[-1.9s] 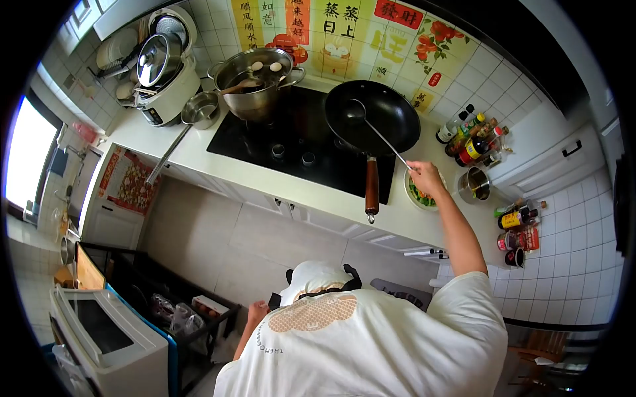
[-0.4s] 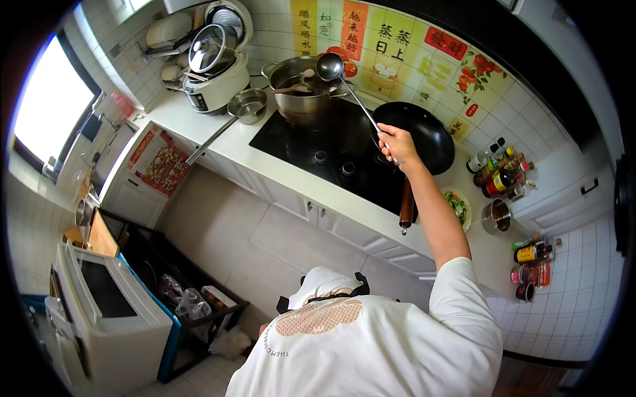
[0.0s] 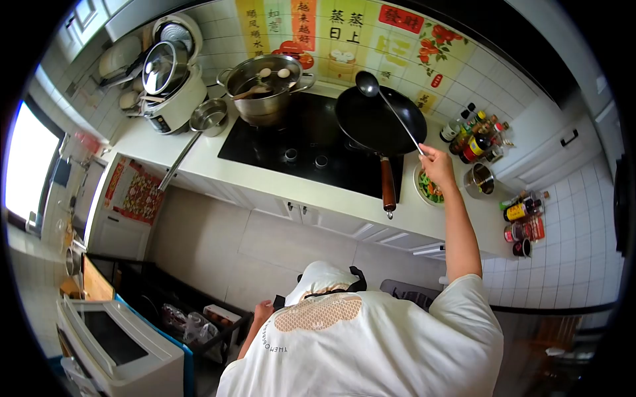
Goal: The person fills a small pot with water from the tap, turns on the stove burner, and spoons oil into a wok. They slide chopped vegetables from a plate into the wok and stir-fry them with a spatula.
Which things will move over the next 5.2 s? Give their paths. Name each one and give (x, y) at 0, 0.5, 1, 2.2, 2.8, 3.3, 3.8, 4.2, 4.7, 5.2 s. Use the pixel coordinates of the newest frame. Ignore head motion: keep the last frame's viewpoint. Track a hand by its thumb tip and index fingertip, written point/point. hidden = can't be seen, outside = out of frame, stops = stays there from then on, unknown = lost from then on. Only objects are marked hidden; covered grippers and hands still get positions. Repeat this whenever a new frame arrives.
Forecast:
long steel ladle: (391, 109) (401, 136) (411, 153) (406, 143) (412, 138) (403, 137) (402, 150) (396, 141) (399, 149) (399, 149)
left hand: (272, 304)/(271, 302) (264, 299)/(263, 296) (295, 310)/(291, 306) (307, 307)/(306, 306) (315, 317)/(311, 315) (327, 325)/(322, 322) (310, 311)/(306, 308) (308, 304)/(305, 301) (333, 298)/(328, 295) (381, 186)/(375, 186)
right hand: (419, 156)/(418, 147) (424, 171)/(424, 161) (454, 181)/(451, 174) (446, 172)/(444, 167) (449, 168)/(446, 161) (429, 172)/(426, 162) (432, 186)/(428, 182) (417, 181)/(418, 169) (431, 179)/(438, 163) (430, 225)/(427, 220)

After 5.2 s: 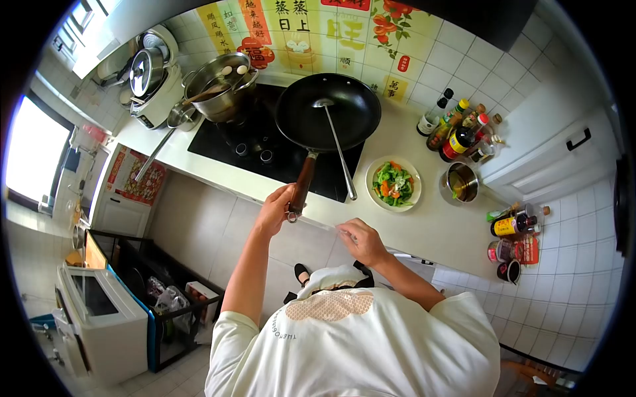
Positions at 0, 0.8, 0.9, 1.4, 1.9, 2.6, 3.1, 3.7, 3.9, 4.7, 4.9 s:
left hand: (288, 186)/(293, 185) (302, 185)/(309, 188) (293, 187)/(304, 188) (276, 219)/(282, 214) (273, 231)/(277, 225) (274, 264)/(277, 261) (282, 261)/(285, 259) (285, 263)/(287, 262) (277, 264)/(280, 263) (186, 253)/(190, 253) (171, 243)/(176, 243)
right hand: (343, 235)/(341, 228) (365, 228)/(362, 225) (379, 207)/(377, 203) (416, 197)/(416, 196) (377, 121)/(392, 115) (428, 128)/(408, 130) (465, 162)/(433, 155) (465, 178)/(431, 175) (447, 191)/(406, 204) (148, 181)/(128, 200) (118, 182)/(105, 200)

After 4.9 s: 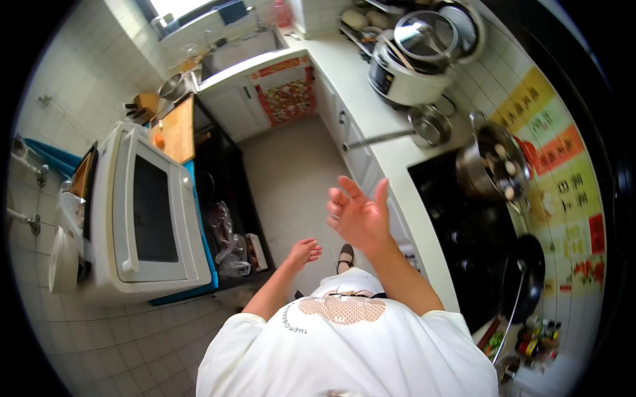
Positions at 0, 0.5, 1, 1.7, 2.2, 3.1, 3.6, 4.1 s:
left hand: (315, 242)/(316, 241) (260, 188)/(261, 188) (243, 122)/(244, 124) (237, 89)/(237, 93) (236, 96)/(235, 101) (243, 114)/(242, 120) (244, 118)/(244, 124) (245, 118)/(245, 124)
right hand: (387, 181)/(343, 180) (249, 100)/(232, 111) (218, 65)/(209, 77) (253, 27)/(249, 35) (226, 6)/(226, 12) (183, 72)/(184, 70) (187, 77)/(186, 78) (184, 72)/(183, 71)

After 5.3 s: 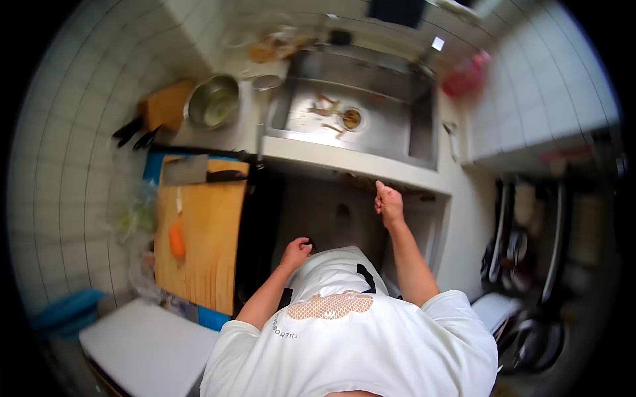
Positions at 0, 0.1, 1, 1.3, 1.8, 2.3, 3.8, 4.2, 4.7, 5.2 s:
left hand: (311, 246)/(308, 240) (313, 255)/(310, 249) (333, 341)/(335, 333) (325, 342)/(328, 335) (324, 372)/(325, 366) outside outside outside outside outside
right hand: (378, 183)/(379, 199) (392, 212)/(389, 227) (378, 354)/(375, 353) (356, 375)/(354, 374) outside outside outside outside outside outside

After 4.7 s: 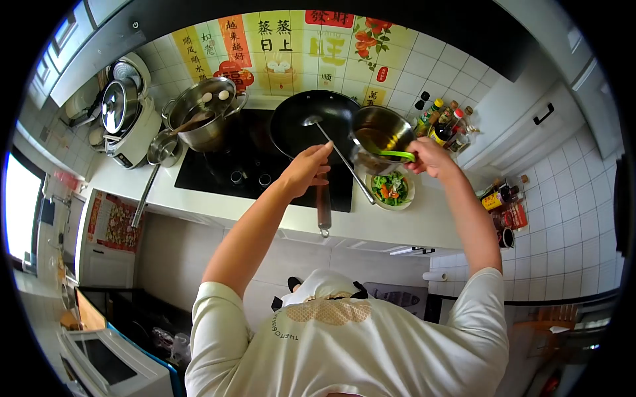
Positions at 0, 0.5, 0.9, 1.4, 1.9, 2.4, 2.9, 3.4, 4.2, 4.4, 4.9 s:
small steel oil pot: (381, 138) (315, 140) (298, 131) (289, 130) (295, 122) (304, 118) (310, 117) (307, 118) (295, 122) (297, 124) (304, 123)
green plastic spoon: (394, 155) (320, 154) (306, 139) (306, 129) (315, 112) (324, 109) (330, 109) (351, 86) (348, 111) (353, 120) (333, 101)
left hand: (329, 143)/(324, 148) (295, 141)/(301, 146) (283, 143)/(286, 141) (276, 143)/(271, 136) (282, 135)/(276, 127) (293, 130)/(287, 123) (297, 130)/(293, 123) (296, 130)/(289, 123) (284, 137)/(279, 131) (285, 137)/(280, 132) (294, 136)/(288, 129)
right hand: (409, 149)/(406, 153) (346, 144)/(345, 146) (323, 133)/(324, 132) (332, 110)/(330, 115) (344, 97)/(340, 100) (352, 96)/(348, 99) (356, 96)/(353, 99) (380, 76)/(377, 81) (364, 126)/(361, 122) (371, 123)/(368, 121) (365, 95)/(359, 95)

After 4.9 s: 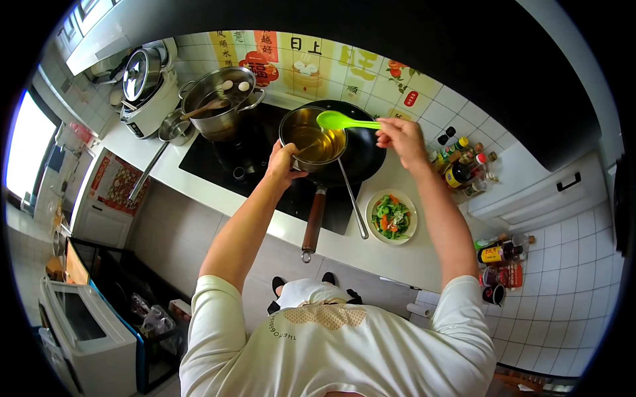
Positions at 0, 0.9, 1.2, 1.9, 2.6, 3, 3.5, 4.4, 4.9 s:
green plastic spoon: (347, 122) hidden hidden (325, 139) (332, 127) (343, 115) (367, 131) (360, 148) (381, 124)
left hand: (297, 151)/(295, 141) (297, 147)/(293, 134) (297, 145)/(293, 133) (299, 145)/(295, 132) (299, 145)/(294, 130) (299, 141)/(293, 129) (288, 144)/(281, 133) (288, 155)/(284, 143) (300, 160)/(295, 149)

